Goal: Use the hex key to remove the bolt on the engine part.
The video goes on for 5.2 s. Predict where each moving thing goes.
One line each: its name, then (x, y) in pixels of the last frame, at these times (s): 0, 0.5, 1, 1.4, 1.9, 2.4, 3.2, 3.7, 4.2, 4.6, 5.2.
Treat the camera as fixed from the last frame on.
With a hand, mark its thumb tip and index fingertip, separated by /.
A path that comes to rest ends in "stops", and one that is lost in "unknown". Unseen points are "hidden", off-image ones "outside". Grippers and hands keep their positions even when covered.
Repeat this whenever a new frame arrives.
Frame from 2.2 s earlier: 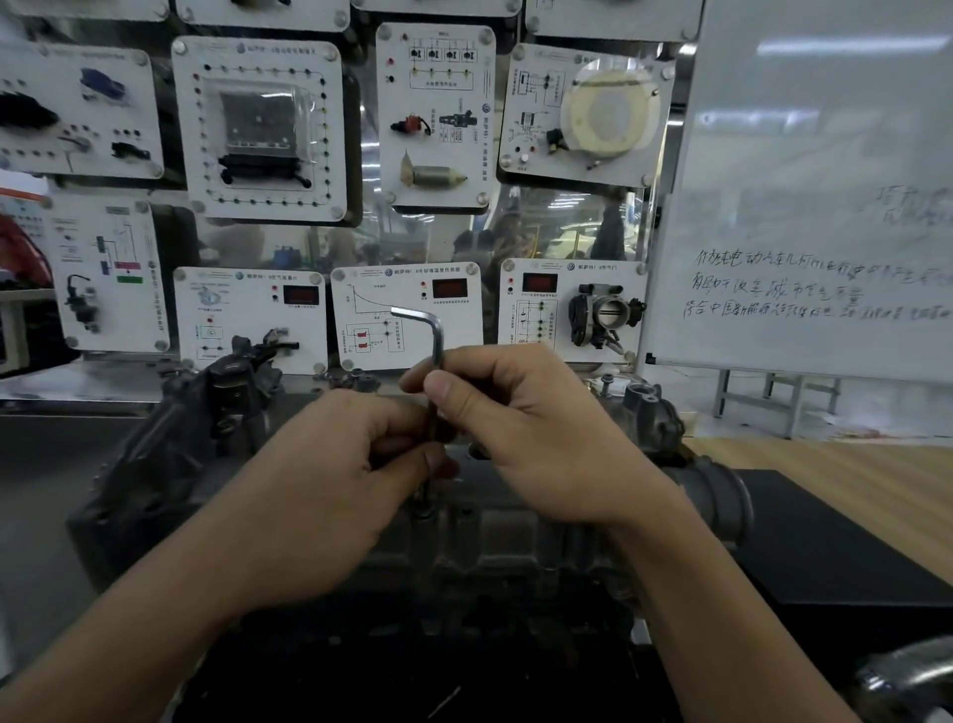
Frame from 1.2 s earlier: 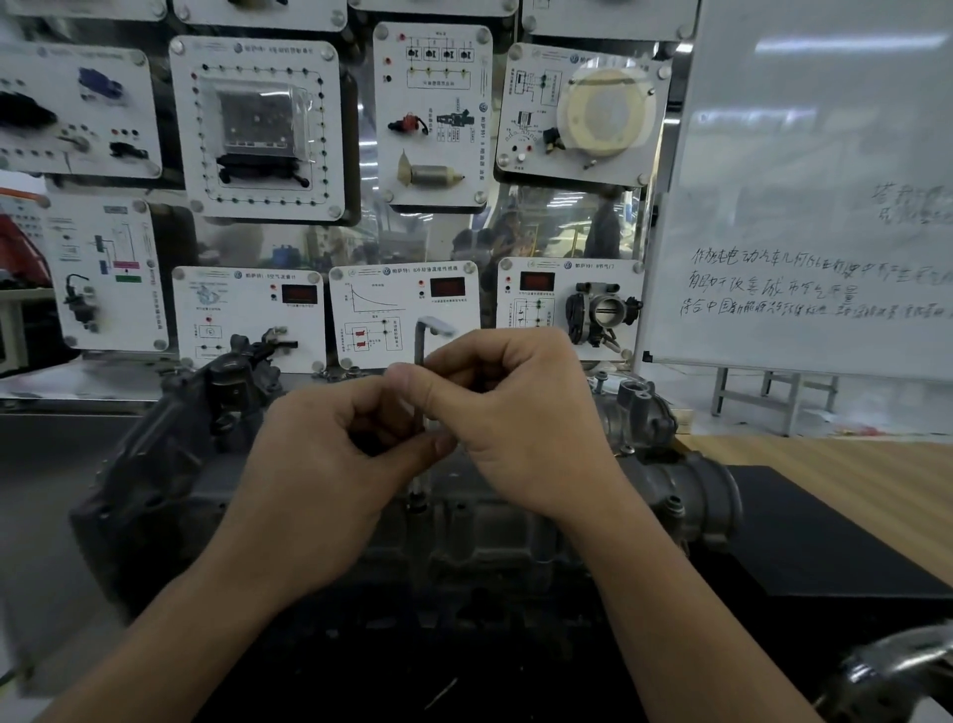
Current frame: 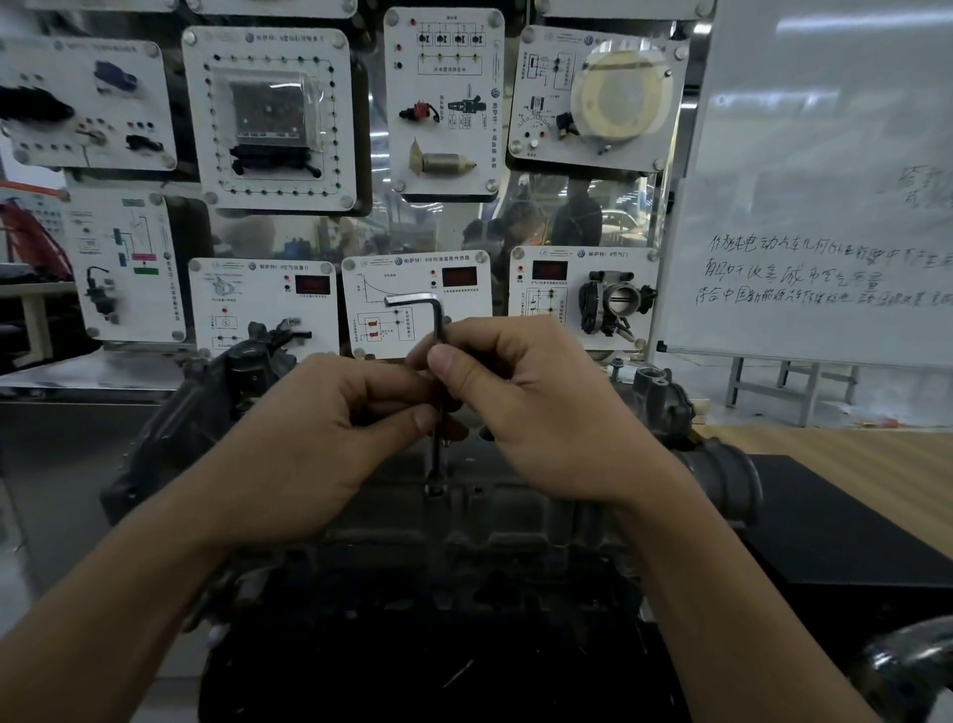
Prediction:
silver L-shaped hex key: (438, 365) (439, 362) (437, 360) (435, 358) (431, 356) (436, 359) (429, 353) (435, 354) (439, 348) (448, 345) (529, 306)
long steel bolt: (435, 487) (433, 483) (431, 486) (433, 487) (432, 487) (434, 487) (432, 486) (433, 486) (436, 487) (438, 484) (437, 466)
left hand: (442, 416)/(477, 403) (467, 411)/(495, 383) (483, 417)/(455, 400) (443, 409)/(483, 399) (452, 400)/(472, 375) (473, 403)/(478, 392) (447, 416)/(479, 421) (465, 408)/(492, 410) (476, 417)/(473, 397) (455, 470)/(459, 462) (452, 473)/(468, 449)
right hand: (437, 349)/(425, 384) (418, 345)/(402, 369) (407, 351)/(424, 370) (433, 339)/(405, 353) (425, 342)/(405, 361) (418, 351)/(411, 363) (434, 338)/(426, 381) (419, 345)/(414, 385) (414, 341)/(414, 387) (440, 322)/(422, 357) (533, 235)/(507, 292)

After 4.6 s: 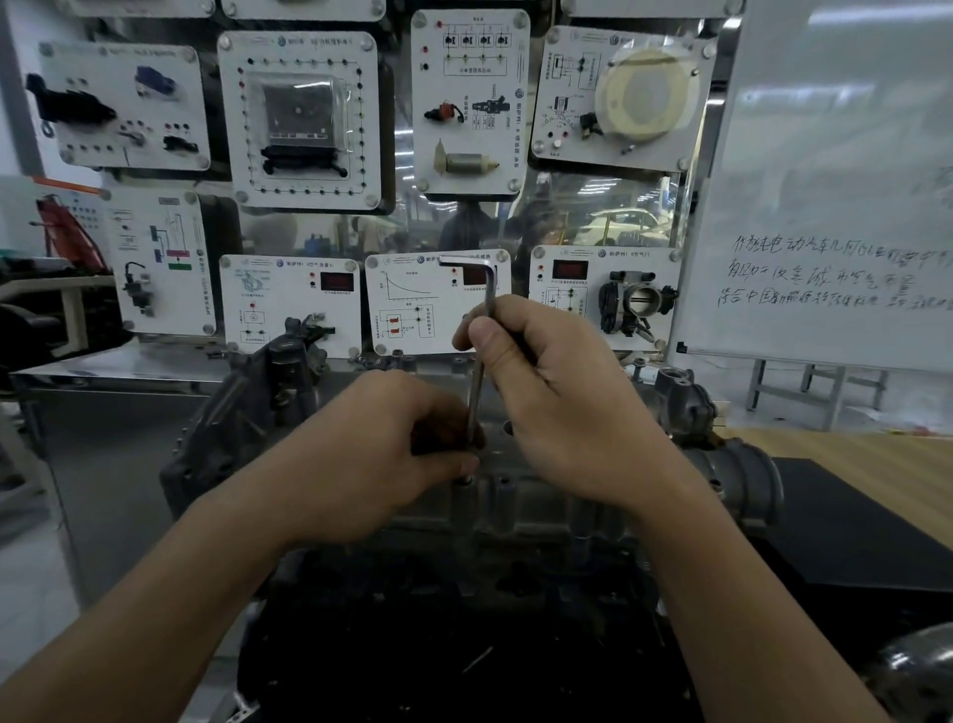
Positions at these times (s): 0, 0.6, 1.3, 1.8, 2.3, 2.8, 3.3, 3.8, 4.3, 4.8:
silver L-shaped hex key: (481, 343) (560, 307) (599, 372) (614, 374) (615, 364) (613, 371) (614, 374) (607, 373) (615, 366) (605, 366)
left hand: (485, 462)/(488, 454) (481, 465)/(496, 442) (603, 441)/(604, 459) (621, 441)/(595, 449) (624, 433)/(612, 434) (645, 425)/(628, 407) (629, 420)/(633, 396) (612, 410)/(639, 408) (648, 418)/(609, 396) (618, 419)/(611, 412)
right hand: (475, 320)/(457, 354) (566, 239)/(540, 293) (590, 358)/(586, 398) (588, 356)/(594, 368) (608, 341)/(583, 372) (593, 362)/(614, 372) (594, 357)/(593, 361) (599, 341)/(594, 360) (587, 352)/(607, 364) (601, 341)/(586, 364)

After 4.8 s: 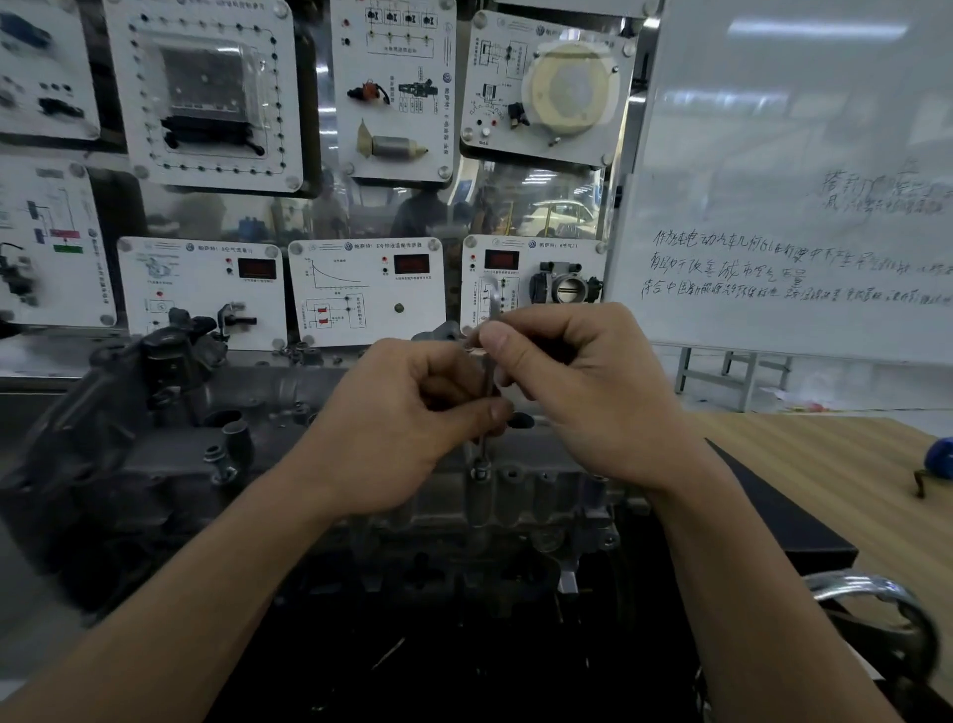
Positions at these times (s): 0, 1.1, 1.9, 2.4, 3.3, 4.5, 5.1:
silver L-shaped hex key: (490, 358) (489, 355) (496, 345) (498, 343) (500, 346) (631, 352) (631, 362)
left hand: (505, 409)/(500, 403) (482, 411)/(514, 417) (532, 414)/(503, 393) (517, 415)/(507, 426) (517, 410)/(507, 405) (589, 400)/(592, 383) (604, 428)/(627, 426)
right hand: (482, 332)/(469, 356) (477, 327)/(445, 333) (466, 341)/(468, 355) (474, 323)/(471, 354) (483, 334)/(477, 365) (615, 336)/(615, 381) (615, 345)/(616, 384)

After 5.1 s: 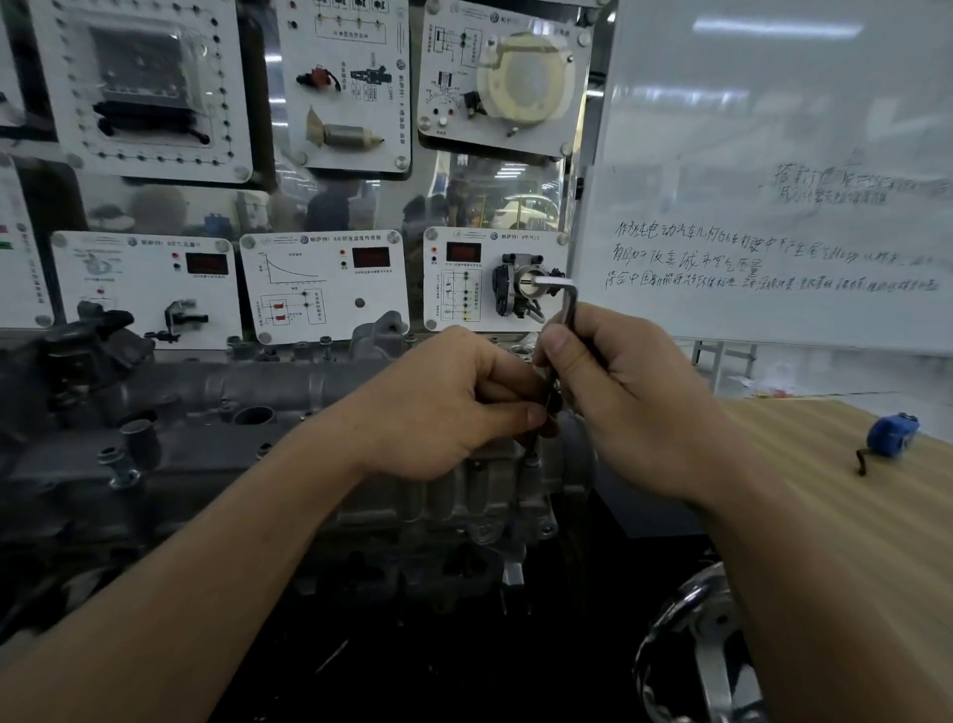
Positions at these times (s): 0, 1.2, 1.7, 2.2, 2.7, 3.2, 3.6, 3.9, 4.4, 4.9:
silver L-shaped hex key: (560, 346) (549, 357) (547, 340) (558, 340) (547, 338) (547, 344) (542, 336) (562, 339) (555, 338) (544, 330)
left hand: (535, 415)/(559, 412) (551, 405)/(555, 404) (558, 405)/(558, 394) (560, 415)/(554, 399) (553, 406)/(551, 409) (543, 406)/(548, 405) (542, 408)/(565, 402) (566, 417)/(536, 406) (567, 408)/(533, 404) (561, 396)/(547, 394)
right hand: (542, 329)/(543, 369) (532, 325)/(523, 348) (517, 343)/(520, 354) (521, 342)/(532, 357) (535, 323)/(516, 362) (540, 314)/(529, 363) (539, 319)/(527, 371) (530, 322)/(537, 350) (547, 300)/(529, 357) (525, 319)/(521, 350)

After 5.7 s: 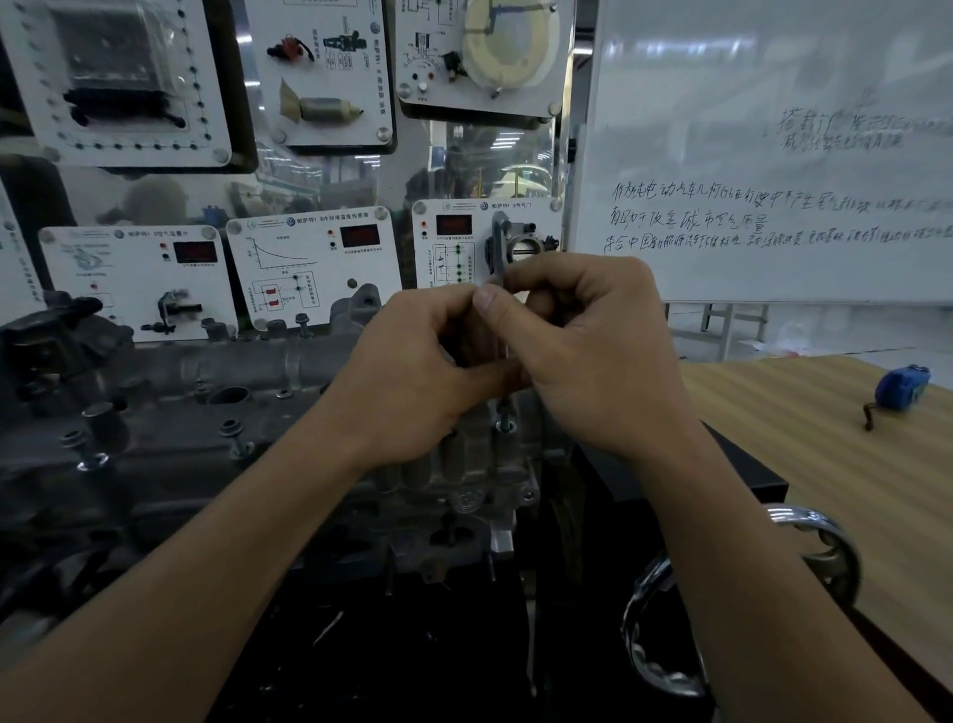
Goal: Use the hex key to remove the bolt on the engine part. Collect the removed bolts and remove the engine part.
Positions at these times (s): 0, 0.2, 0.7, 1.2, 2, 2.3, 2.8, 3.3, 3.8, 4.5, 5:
silver L-shaped hex key: (500, 286) (501, 289) (496, 290) (517, 286) (510, 284) (505, 295) (503, 287) (738, 267) outside hidden hidden
long steel bolt: (505, 422) (504, 421) (501, 412) (503, 408) (502, 407) (503, 405) (502, 403) hidden hidden (523, 406) (493, 411)
left hand: (531, 365)/(519, 345) (517, 364)/(547, 339) (533, 366)/(528, 370) (523, 361)/(521, 355) (526, 364)/(539, 349) (529, 346)/(549, 340) (525, 352)/(537, 344) (737, 343)/(735, 393) outside (818, 581)/(790, 563) (346, 407)/(398, 446)
right hand: (482, 286)/(482, 299) (482, 287)/(483, 302) (470, 308)/(488, 315) (480, 280)/(485, 315) (483, 286)/(503, 330) (488, 290)/(497, 329) (487, 290)/(490, 317) (729, 214)/(734, 290) outside (929, 532)/outside (480, 383)/(498, 402)

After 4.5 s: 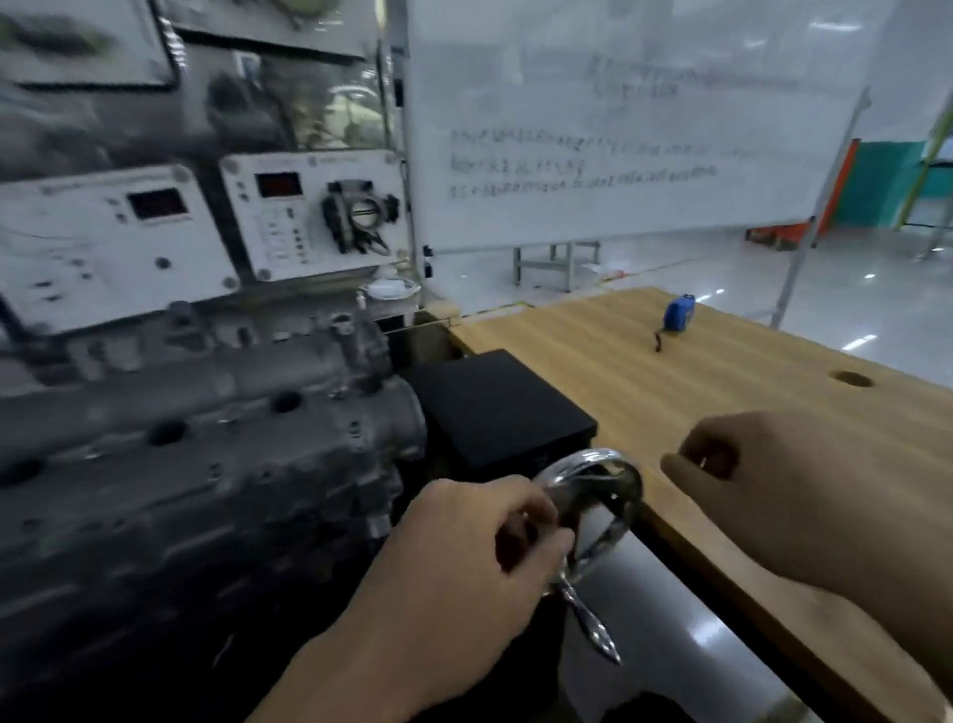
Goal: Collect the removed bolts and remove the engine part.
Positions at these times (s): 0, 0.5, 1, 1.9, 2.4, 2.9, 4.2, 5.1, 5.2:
long steel bolt: (356, 434) (330, 439) (180, 615) (104, 689) (117, 691) outside outside outside outside
long steel bolt: hidden (208, 476) (208, 476) (208, 476) (99, 614) outside outside outside outside
long steel bolt: (16, 540) (16, 540) (16, 540) (16, 540) (16, 540) (28, 541) outside outside outside
left hand: (580, 528)/(567, 515) (158, 491)/(230, 510) (166, 519)/(273, 516) (104, 570)/(170, 569) (79, 559)/(197, 547) outside/(101, 620) outside outside outside
right hand: (655, 458)/(681, 482) (314, 412)/(336, 423) (134, 479)/(180, 461) (139, 513)/(130, 486) outside/(55, 598) outside outside outside outside

